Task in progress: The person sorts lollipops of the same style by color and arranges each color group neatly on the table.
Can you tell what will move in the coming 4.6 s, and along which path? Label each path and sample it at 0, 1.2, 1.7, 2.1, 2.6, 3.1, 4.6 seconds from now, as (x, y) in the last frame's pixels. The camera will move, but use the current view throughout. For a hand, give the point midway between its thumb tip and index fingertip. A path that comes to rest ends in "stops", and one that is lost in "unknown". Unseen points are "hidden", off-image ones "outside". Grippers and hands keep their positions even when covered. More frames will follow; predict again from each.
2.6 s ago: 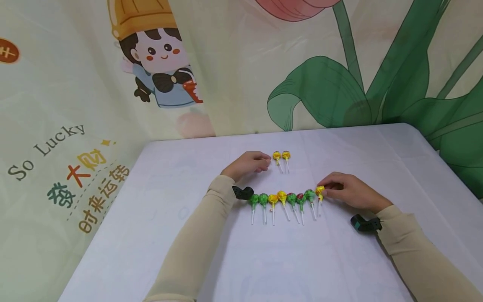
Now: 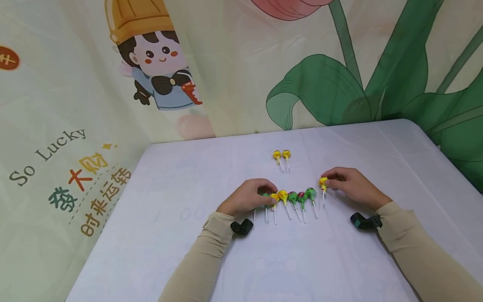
yellow lollipop: (323, 185) (319, 175) (316, 168) (314, 163) (309, 158) (308, 157) (299, 155)
right hand: (309, 179) (305, 169) (302, 162) (299, 157) (296, 154) (294, 153) (286, 150)

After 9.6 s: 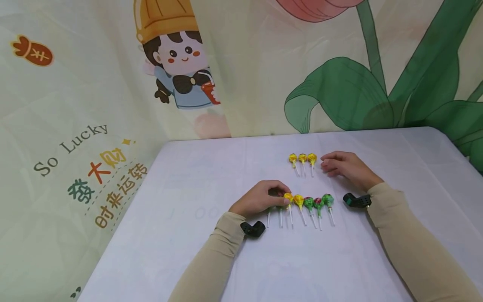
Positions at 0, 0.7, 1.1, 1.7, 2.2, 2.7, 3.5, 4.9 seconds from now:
yellow lollipop: (288, 201) (287, 196) (286, 193) (284, 191) (283, 190) (281, 187) (276, 172) (278, 162)
left hand: (277, 198) (274, 190) (274, 188) (271, 185) (270, 183) (268, 180) (263, 165) (265, 157)
right hand: (308, 161) (305, 165) (307, 167) (305, 172) (301, 174) (293, 183) (288, 193) (288, 197)

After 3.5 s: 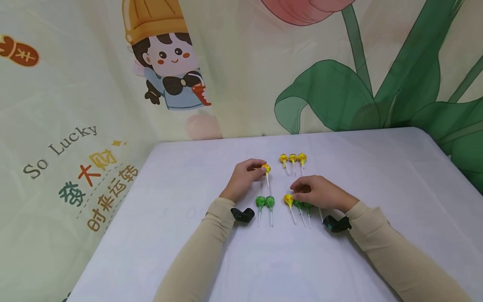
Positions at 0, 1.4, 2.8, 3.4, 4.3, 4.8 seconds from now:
yellow lollipop: (266, 172) (269, 162) (274, 160) stops
left hand: (254, 166) (256, 157) (262, 155) stops

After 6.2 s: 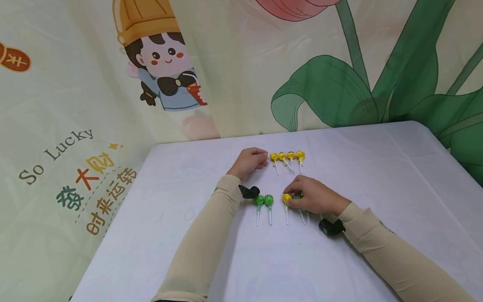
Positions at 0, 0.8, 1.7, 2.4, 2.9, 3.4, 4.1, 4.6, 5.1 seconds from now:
yellow lollipop: (287, 202) (287, 195) (292, 182) (298, 178) (300, 176) (305, 173) (311, 170) (314, 169) (315, 164)
left hand: (255, 154) (249, 163) (246, 177) (245, 183) (243, 189) (243, 195) (244, 198) stops
right hand: (272, 199) (273, 191) (279, 179) (282, 175) (286, 173) (291, 170) (297, 168) (299, 166) (301, 162)

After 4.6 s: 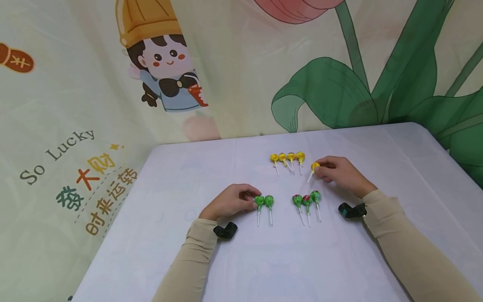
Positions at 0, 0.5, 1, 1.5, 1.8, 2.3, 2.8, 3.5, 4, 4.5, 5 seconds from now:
yellow lollipop: (314, 169) (315, 165) (314, 159) (311, 158) stops
right hand: (300, 167) (301, 163) (299, 157) (297, 155) stops

